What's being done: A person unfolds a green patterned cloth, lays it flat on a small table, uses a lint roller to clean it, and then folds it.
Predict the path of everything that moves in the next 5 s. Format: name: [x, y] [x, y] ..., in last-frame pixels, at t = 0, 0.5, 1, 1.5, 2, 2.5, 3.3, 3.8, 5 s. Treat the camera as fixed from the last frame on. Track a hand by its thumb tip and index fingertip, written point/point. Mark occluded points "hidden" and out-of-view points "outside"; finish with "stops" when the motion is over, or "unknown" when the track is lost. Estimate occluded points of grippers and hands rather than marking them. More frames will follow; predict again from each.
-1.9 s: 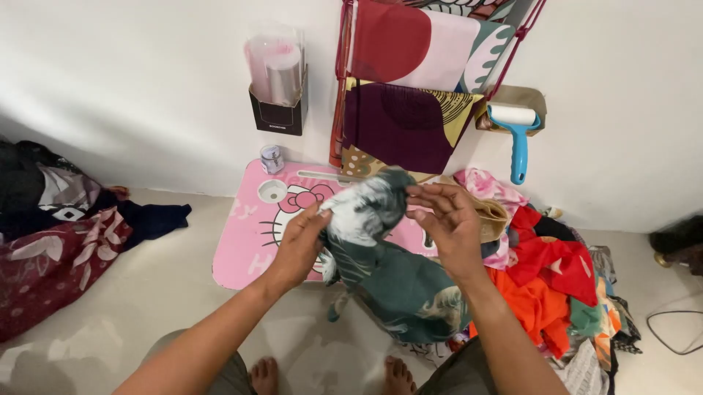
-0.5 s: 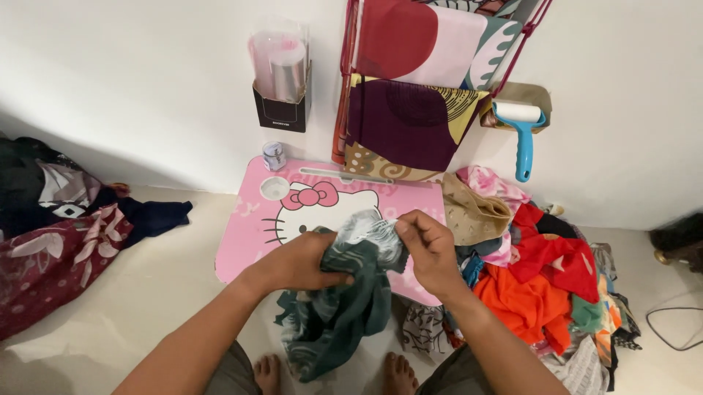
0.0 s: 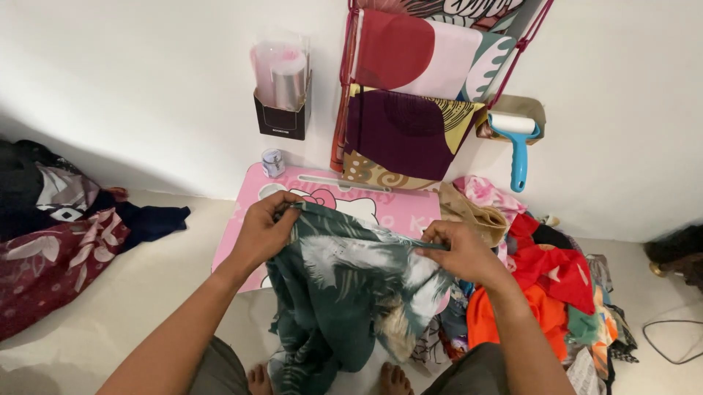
green feather-patterned cloth: [346, 291] [336, 276] [328, 297] [340, 274] [351, 274] [335, 300] [345, 295] [345, 300] [338, 307]
left hand: [294, 213]/[306, 203] [305, 201]/[289, 176] [347, 237]/[355, 222] [293, 233]/[302, 218] [285, 218]/[300, 199] [319, 253]/[328, 239] [331, 245]/[341, 244] [313, 245]/[321, 226] [349, 235]/[357, 237]
right hand: [425, 253]/[426, 246] [428, 215]/[417, 212] [390, 256]/[390, 248] [460, 199]/[455, 195] [490, 186]/[489, 196] [383, 240]/[383, 243] [385, 247]/[400, 188] [406, 224]/[400, 222] [374, 249]/[386, 244]

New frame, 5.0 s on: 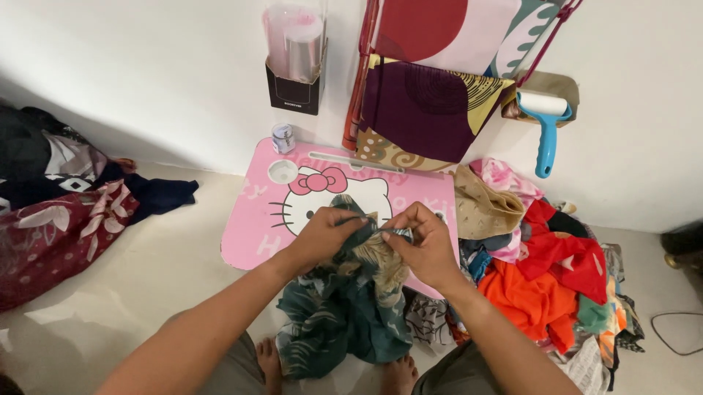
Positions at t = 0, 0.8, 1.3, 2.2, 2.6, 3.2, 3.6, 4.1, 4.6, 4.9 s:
green feather-patterned cloth: [346, 294] [347, 295] [346, 294] [348, 295] [348, 295] [348, 298] [393, 279] [389, 269] [382, 285] [374, 305]
left hand: [360, 221]/[368, 224] [364, 207]/[369, 214] [361, 208]/[370, 217] [369, 230]/[374, 228] [365, 232]/[370, 241] [381, 251]/[388, 251] [380, 273]/[388, 271] [367, 238]/[372, 217] [385, 234]/[385, 219] [412, 257]/[392, 245]
right hand: [385, 237]/[398, 232] [379, 231]/[377, 215] [378, 229]/[377, 220] [379, 221]/[381, 215] [376, 237]/[372, 214] [392, 230]/[398, 226] [506, 181]/[541, 176] [483, 144]/[490, 146] [426, 174]/[435, 173] [413, 178]/[418, 179]

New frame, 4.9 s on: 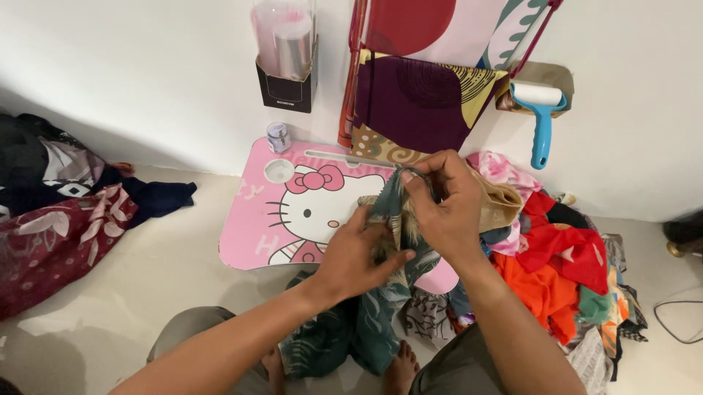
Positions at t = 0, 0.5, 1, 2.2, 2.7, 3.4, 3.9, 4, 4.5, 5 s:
green feather-patterned cloth: [371, 302] [379, 259] [440, 262] [364, 287] [364, 292] [368, 287] [402, 272] [400, 266] [404, 284] [387, 258]
left hand: [410, 253]/[389, 241] [363, 234]/[353, 240] [340, 230]/[347, 219] [346, 236]/[360, 243] [358, 251]/[355, 260] [356, 269]/[344, 271] [336, 274]/[337, 272] [330, 257]/[328, 255] [400, 277]/[366, 261] [343, 253]/[346, 243]
right hand: [409, 173]/[415, 174] [480, 156]/[490, 159] outside/[694, 219] [369, 237]/[370, 192] [383, 228]/[381, 229] [414, 229]/[407, 219] [485, 171]/[511, 180] [487, 168]/[515, 181] [400, 194]/[421, 208] [461, 173]/[482, 190]

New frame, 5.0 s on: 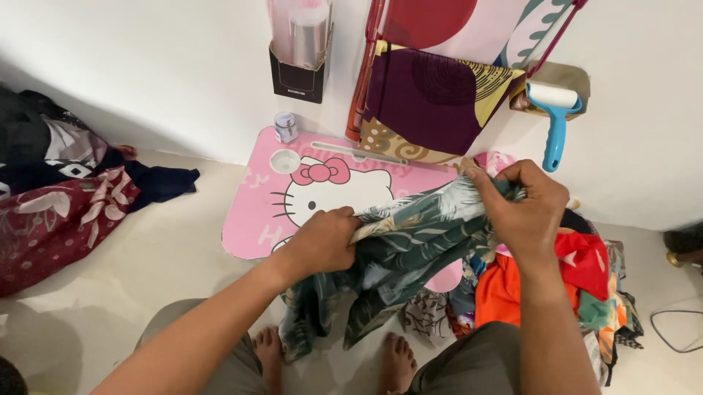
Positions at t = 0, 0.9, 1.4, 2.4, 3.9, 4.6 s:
green feather-patterned cloth: [395, 252] [423, 247] [395, 242] [383, 249] [398, 243] [409, 250]
left hand: [350, 246]/[353, 236] [311, 255]/[331, 255] [311, 207]/[317, 216] [320, 197]/[337, 198] [308, 201]/[320, 197] [394, 260]/[377, 219]
right hand: [475, 170]/[496, 187] [564, 162]/[564, 175] [499, 165]/[508, 179] [444, 197]/[447, 189] [489, 183]/[493, 181] [431, 195]/[444, 211]

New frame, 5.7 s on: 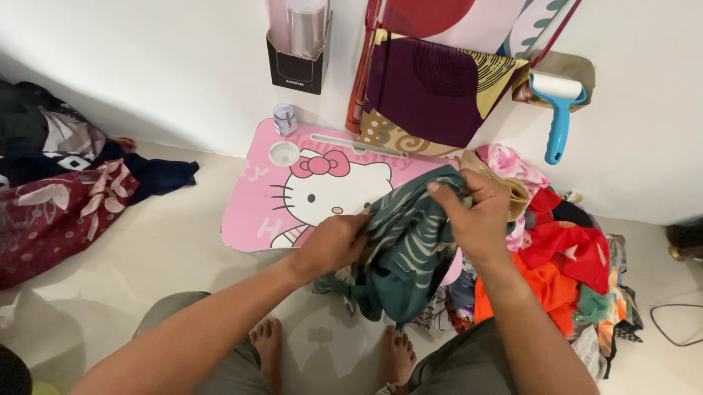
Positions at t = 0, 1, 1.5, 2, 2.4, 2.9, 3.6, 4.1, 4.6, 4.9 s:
green feather-patterned cloth: [401, 247] [361, 282] [365, 274] [385, 269] [385, 263] [381, 259] [362, 270] stops
left hand: [363, 239]/[365, 230] [368, 229]/[376, 246] [342, 232]/[350, 219] [368, 241]/[370, 199] [346, 218]/[361, 210] [354, 212]/[346, 225] [358, 232]/[359, 233] [361, 233]/[360, 229] [349, 210]/[347, 212] [354, 216]/[351, 215]
right hand: [431, 185]/[441, 197] [373, 252]/[368, 226] [403, 219]/[406, 224] [409, 221]/[414, 229] [438, 194]/[444, 200] [433, 208]/[431, 208] [382, 236]/[382, 232] [384, 237]/[381, 235] [407, 226]/[393, 190] [400, 226]/[397, 182]

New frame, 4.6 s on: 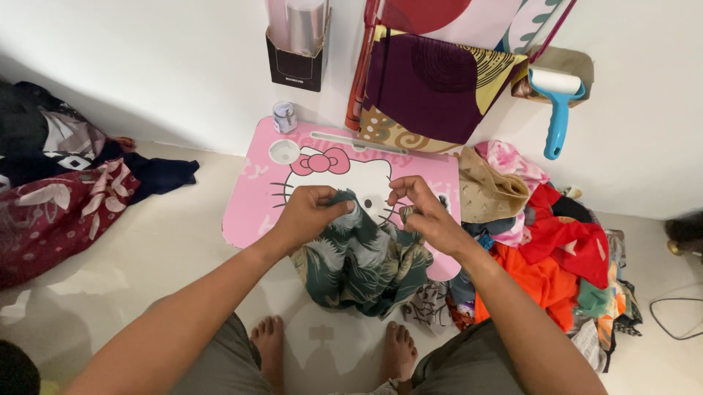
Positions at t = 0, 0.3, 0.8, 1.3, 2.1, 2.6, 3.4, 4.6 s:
green feather-patterned cloth: [360, 263] [362, 262] [359, 271] [358, 270] [359, 280] stops
left hand: [349, 206]/[347, 209] [354, 212]/[351, 212] [366, 214]/[358, 220] [362, 217]/[355, 220] [373, 227]/[369, 225] [369, 227]/[372, 222] [372, 233]/[375, 225] [368, 226]/[374, 220]
right hand: [407, 222]/[393, 186] [400, 222]/[397, 178] [369, 221]/[376, 195] [382, 228]/[369, 211] [379, 229]/[373, 226] [377, 217]/[375, 212] [375, 219]/[373, 212] [369, 216]/[370, 213]

